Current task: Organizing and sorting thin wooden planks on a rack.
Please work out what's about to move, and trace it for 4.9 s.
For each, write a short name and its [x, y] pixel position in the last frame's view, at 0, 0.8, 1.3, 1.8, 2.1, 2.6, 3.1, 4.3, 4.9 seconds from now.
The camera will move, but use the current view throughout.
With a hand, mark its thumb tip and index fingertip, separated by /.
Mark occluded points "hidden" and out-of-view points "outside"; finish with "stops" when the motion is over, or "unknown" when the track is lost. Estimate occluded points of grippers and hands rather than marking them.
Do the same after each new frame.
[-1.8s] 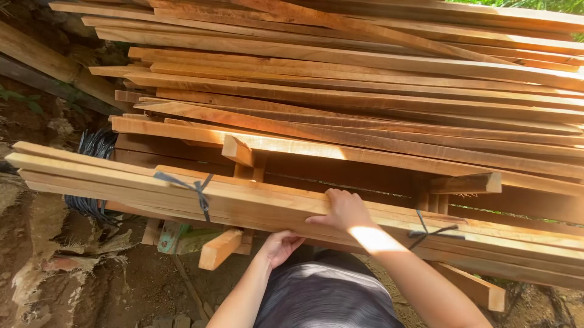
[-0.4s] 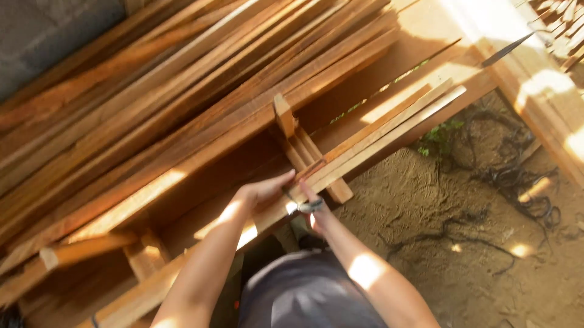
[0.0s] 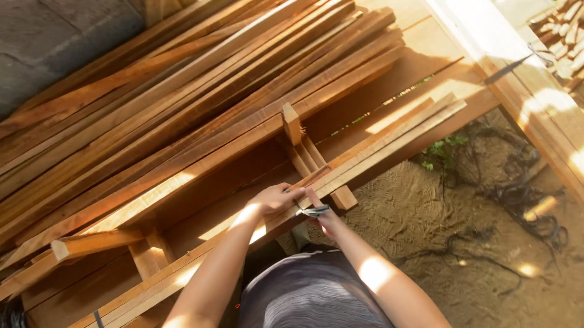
bundle of thin wooden planks tied with black straps: [210, 256] [214, 250] [209, 255] [185, 280] [174, 284] [157, 289] [162, 289] [188, 270] [180, 248]
left hand: [304, 191]/[294, 191] [236, 255]/[219, 230] [232, 258]/[214, 231] [128, 314]/[119, 310] outside outside outside/[114, 325] [155, 278]/[178, 265] [170, 252]/[198, 251]
right hand: [306, 198]/[307, 191] [266, 239]/[257, 211] [259, 242]/[252, 214] [168, 281]/[177, 261] outside/[107, 314] outside outside [186, 248]/[216, 243] [161, 247]/[189, 232]

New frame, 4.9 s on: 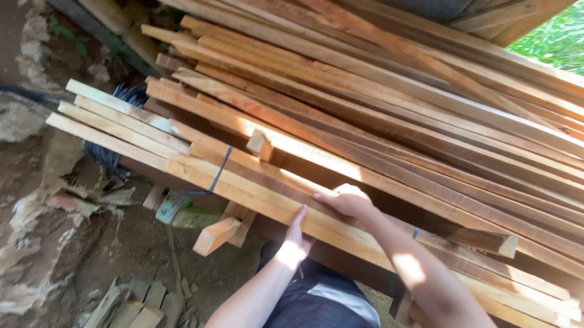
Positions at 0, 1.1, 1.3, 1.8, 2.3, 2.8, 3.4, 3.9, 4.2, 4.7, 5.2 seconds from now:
bundle of thin wooden planks tied with black straps: [310, 208] [321, 219] [315, 217] [322, 217] [318, 216] [326, 216] [326, 213] [323, 214] [314, 222] [316, 244] [329, 260]
left hand: [305, 203]/[306, 215] [346, 257]/[367, 220] [345, 258]/[369, 223] [347, 260]/[369, 219] [342, 275]/[359, 220] [340, 261]/[357, 217] [357, 253]/[356, 221] [334, 239]/[315, 234] [320, 246]/[317, 237] [344, 302]/[336, 301] [443, 313]/[421, 291]
right hand: [312, 199]/[328, 206] [456, 276]/[418, 266] [431, 274]/[407, 273] [396, 277]/[393, 277] [367, 242]/[400, 230] [370, 239]/[398, 221] [366, 222]/[383, 216] [353, 224]/[370, 212] [340, 252]/[361, 233] [340, 276]/[355, 247] outside/[424, 325]

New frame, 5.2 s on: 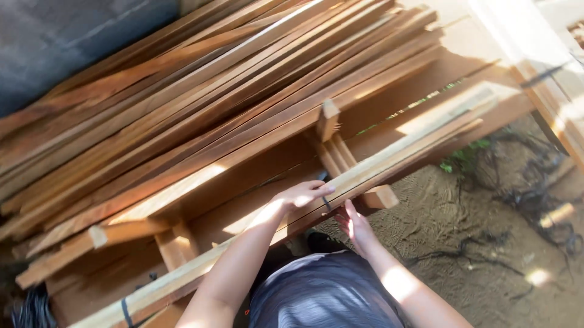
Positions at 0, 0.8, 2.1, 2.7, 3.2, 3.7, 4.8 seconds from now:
bundle of thin wooden planks tied with black straps: [234, 251] [250, 245] [226, 255] [220, 252] [199, 270] [189, 271] [216, 253]
left hand: [334, 189]/[326, 190] [341, 175]/[333, 186] [242, 266]/[224, 235] [231, 264]/[214, 241] outside/[102, 327] outside [199, 313]/[208, 311]
right hand: [345, 194]/[337, 209] [343, 181]/[329, 190] [260, 255]/[247, 224] [247, 254]/[238, 234] [160, 291]/[164, 265] [98, 313]/[119, 299] [183, 247]/[197, 243]

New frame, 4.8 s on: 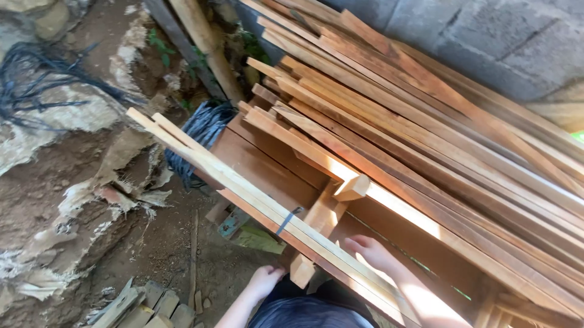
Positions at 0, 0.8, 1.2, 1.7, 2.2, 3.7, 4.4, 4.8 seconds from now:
bundle of thin wooden planks tied with black straps: [354, 276] [368, 270] [373, 273] [385, 277] [376, 286] [376, 287] [369, 275] [365, 270]
left hand: [281, 272]/[280, 274] [364, 268]/[361, 270] [366, 265]/[353, 268] [369, 288]/[352, 286] [369, 303]/[360, 305] outside/[436, 307] [341, 288]/[377, 254] [344, 288]/[376, 257]
right hand: [347, 242]/[346, 245] [370, 241]/[370, 256] [369, 257]/[385, 256] [404, 305]/[395, 307] outside outside [381, 323]/[409, 276] [379, 322]/[406, 273]

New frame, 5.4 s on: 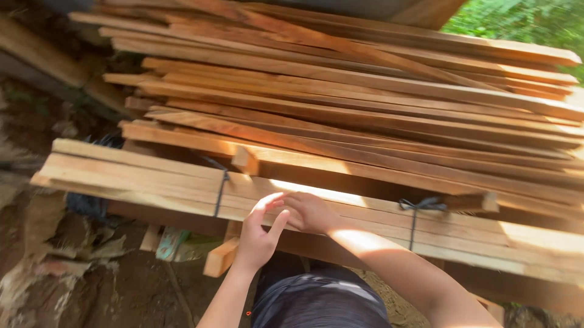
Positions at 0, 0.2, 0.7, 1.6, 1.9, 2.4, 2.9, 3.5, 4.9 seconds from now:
bundle of thin wooden planks tied with black straps: [315, 211] [306, 209] [281, 205] [294, 200] [301, 197] [304, 208] [320, 219] outside outside
left hand: [288, 215]/[286, 195] [192, 217]/[208, 202] [152, 197]/[174, 211] [175, 198]/[194, 205] [195, 242]/[203, 249] [271, 212]/[268, 228] [277, 201]/[278, 220] outside/[329, 300] outside
right hand: [285, 220]/[280, 205] [232, 209]/[221, 191] [172, 184]/[208, 177] [186, 184]/[201, 166] [270, 200]/[271, 194] [342, 216]/[354, 200] [350, 217]/[362, 210] outside/[484, 287] outside

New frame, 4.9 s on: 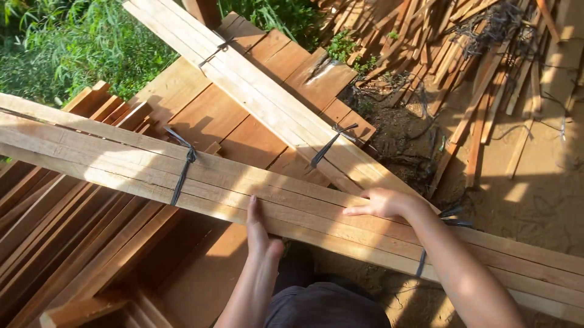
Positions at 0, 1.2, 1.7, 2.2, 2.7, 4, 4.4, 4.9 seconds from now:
bundle of thin wooden planks tied with black straps: [306, 214] [279, 162] [292, 148] [289, 148] [290, 153] [285, 146] [287, 149] [292, 143]
left hand: [251, 192]/[261, 198] [266, 119]/[258, 148] [273, 107]/[261, 136] [273, 109]/[258, 135] [271, 120]/[260, 142] [287, 173]/[286, 186] [312, 223]/[312, 229] [324, 217]/[317, 222]
right hand: [349, 211]/[364, 205] [315, 180]/[327, 200] [316, 164]/[325, 188] [314, 164]/[320, 188] [316, 167]/[320, 191] [338, 214]/[349, 214] [342, 214]/[354, 225] [344, 204]/[355, 214]

